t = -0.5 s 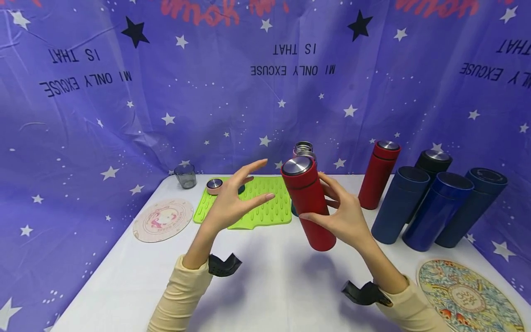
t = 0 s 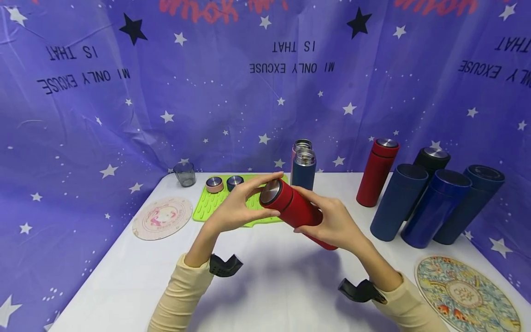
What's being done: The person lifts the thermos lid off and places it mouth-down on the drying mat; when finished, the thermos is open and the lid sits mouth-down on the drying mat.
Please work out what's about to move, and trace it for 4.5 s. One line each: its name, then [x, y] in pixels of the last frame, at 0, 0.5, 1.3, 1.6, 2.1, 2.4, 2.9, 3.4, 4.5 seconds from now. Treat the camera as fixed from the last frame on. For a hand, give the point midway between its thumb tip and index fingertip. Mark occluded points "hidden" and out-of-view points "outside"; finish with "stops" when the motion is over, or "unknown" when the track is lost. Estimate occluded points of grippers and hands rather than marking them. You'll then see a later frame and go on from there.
left hand: [277, 194] [276, 202] [278, 200] [277, 194] [276, 207] [277, 203] [278, 204] [277, 196] [278, 199]

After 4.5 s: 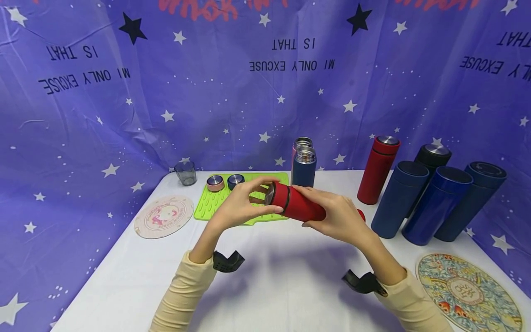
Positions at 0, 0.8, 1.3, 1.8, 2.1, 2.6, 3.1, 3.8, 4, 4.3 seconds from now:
red thermos lid with steel top: [278, 196] [276, 194] [280, 204] [274, 190] [270, 187] [262, 184] [252, 176] [256, 180] stops
left hand: [278, 197] [278, 197] [281, 206] [275, 192] [271, 188] [261, 185] [253, 177] [257, 178] stops
right hand: [299, 209] [297, 208] [301, 212] [304, 205] [305, 204] [307, 195] [312, 188] [308, 191] [308, 190] [312, 188]

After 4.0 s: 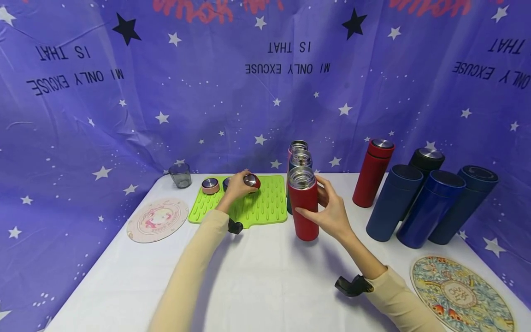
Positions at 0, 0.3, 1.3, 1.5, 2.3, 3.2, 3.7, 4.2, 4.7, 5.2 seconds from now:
matte navy thermos body: [391, 208] [391, 208] [391, 208] [391, 208] [391, 208] [391, 208] [391, 208] [392, 208] [392, 208] [380, 211]
navy thermos lid with dark top: [406, 177] [406, 177] [406, 177] [406, 177] [406, 177] [406, 177] [406, 177] [407, 177] [407, 177] [393, 177]
left hand: [253, 181] [254, 182] [251, 184] [247, 188] [223, 209] [221, 217] [221, 217] [221, 217] [221, 216] [231, 201]
right hand: [304, 193] [308, 191] [302, 189] [302, 188] [305, 191] [387, 199] [411, 196] [402, 198] [401, 197] [388, 200]

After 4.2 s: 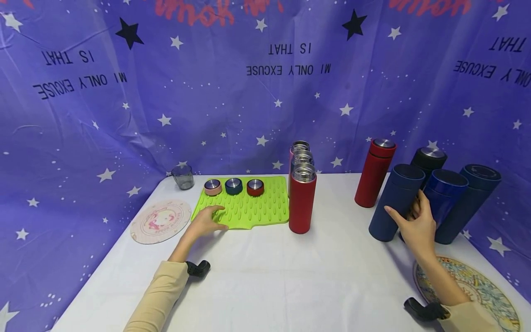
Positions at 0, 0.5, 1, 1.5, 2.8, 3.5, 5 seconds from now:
matte navy thermos body: [394, 207] [394, 208] [381, 211] [347, 217] [307, 230] [310, 229] [310, 220]
navy thermos lid with dark top: [408, 176] [409, 177] [394, 177] [345, 184] [276, 216] [276, 216] [278, 207]
left hand: [223, 218] [224, 217] [233, 202] [260, 193] [281, 220] [280, 220] [282, 208]
right hand: [404, 197] [403, 197] [390, 200] [350, 208] [294, 228] [294, 226] [298, 219]

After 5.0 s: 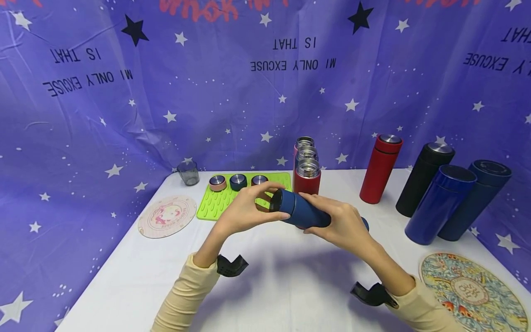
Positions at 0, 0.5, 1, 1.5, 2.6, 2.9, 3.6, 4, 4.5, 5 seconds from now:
matte navy thermos body: [314, 216] [316, 217] [318, 217] [318, 217] [318, 213] [321, 219] [319, 214] [323, 211] [333, 207] [346, 193]
navy thermos lid with dark top: [282, 203] [284, 208] [284, 208] [285, 208] [286, 203] [286, 210] [283, 202] [277, 195] [270, 190] [266, 184]
left hand: [285, 204] [287, 211] [288, 210] [289, 211] [288, 206] [287, 212] [284, 203] [279, 197] [271, 191] [268, 185]
right hand: [301, 215] [303, 218] [304, 217] [305, 218] [307, 214] [307, 218] [307, 213] [311, 210] [322, 199] [344, 180]

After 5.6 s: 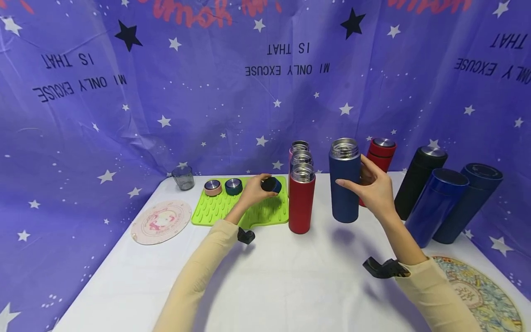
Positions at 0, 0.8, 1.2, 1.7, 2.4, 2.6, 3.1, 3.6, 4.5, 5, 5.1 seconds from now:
matte navy thermos body: [344, 183] [336, 174] [330, 171] [326, 172] [322, 170] stops
left hand: [273, 185] [278, 186] [278, 186] [276, 187] [265, 202] [256, 203] [236, 210] [223, 216] [221, 220] unknown
right hand: [347, 167] [340, 159] [336, 156] [330, 158] [324, 157] [322, 158] [323, 161] [336, 166] [384, 164] [380, 168] [378, 168]

